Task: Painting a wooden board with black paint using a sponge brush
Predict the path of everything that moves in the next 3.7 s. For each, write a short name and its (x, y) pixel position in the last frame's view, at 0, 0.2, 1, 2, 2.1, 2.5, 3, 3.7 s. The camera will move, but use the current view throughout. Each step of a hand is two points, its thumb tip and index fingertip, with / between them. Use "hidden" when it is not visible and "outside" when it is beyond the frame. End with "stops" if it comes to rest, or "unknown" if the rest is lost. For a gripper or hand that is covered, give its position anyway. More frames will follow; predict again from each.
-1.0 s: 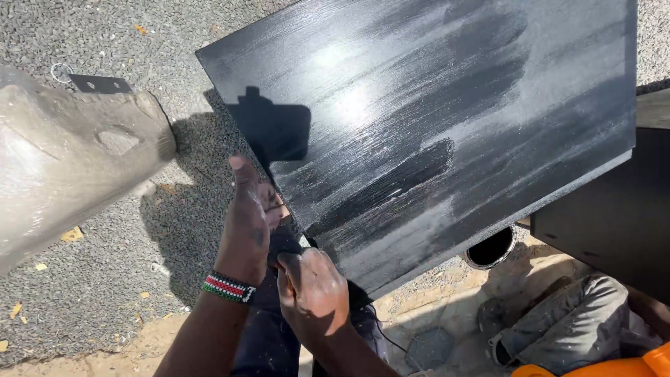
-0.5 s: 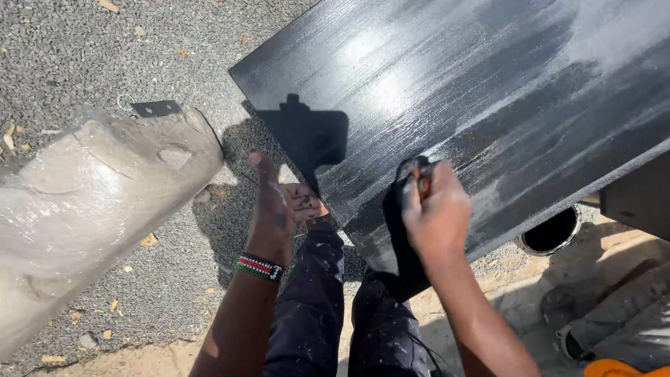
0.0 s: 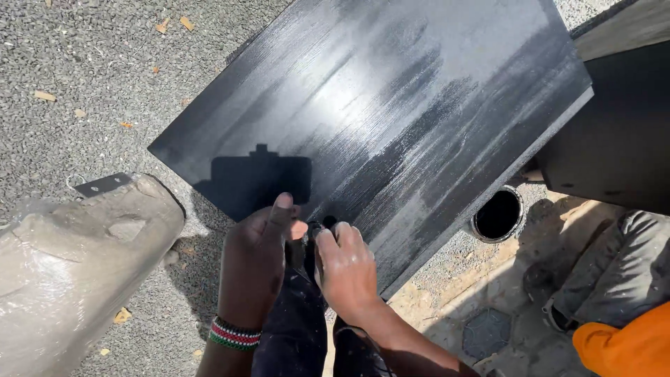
orange sponge brush with black paint: (319, 232) (369, 174) hidden hidden hidden (489, 130) (525, 179) (488, 273)
left hand: (283, 198)/(303, 216) (327, 191)/(343, 204) (508, 128)/(500, 169) (525, 135)/(533, 140) (521, 140)/(526, 151) (471, 142)/(482, 155) (445, 153)/(450, 148) (487, 238)/(478, 246)
right hand: (325, 245)/(326, 244) (375, 187)/(377, 182) (553, 3)/(553, 2) unknown

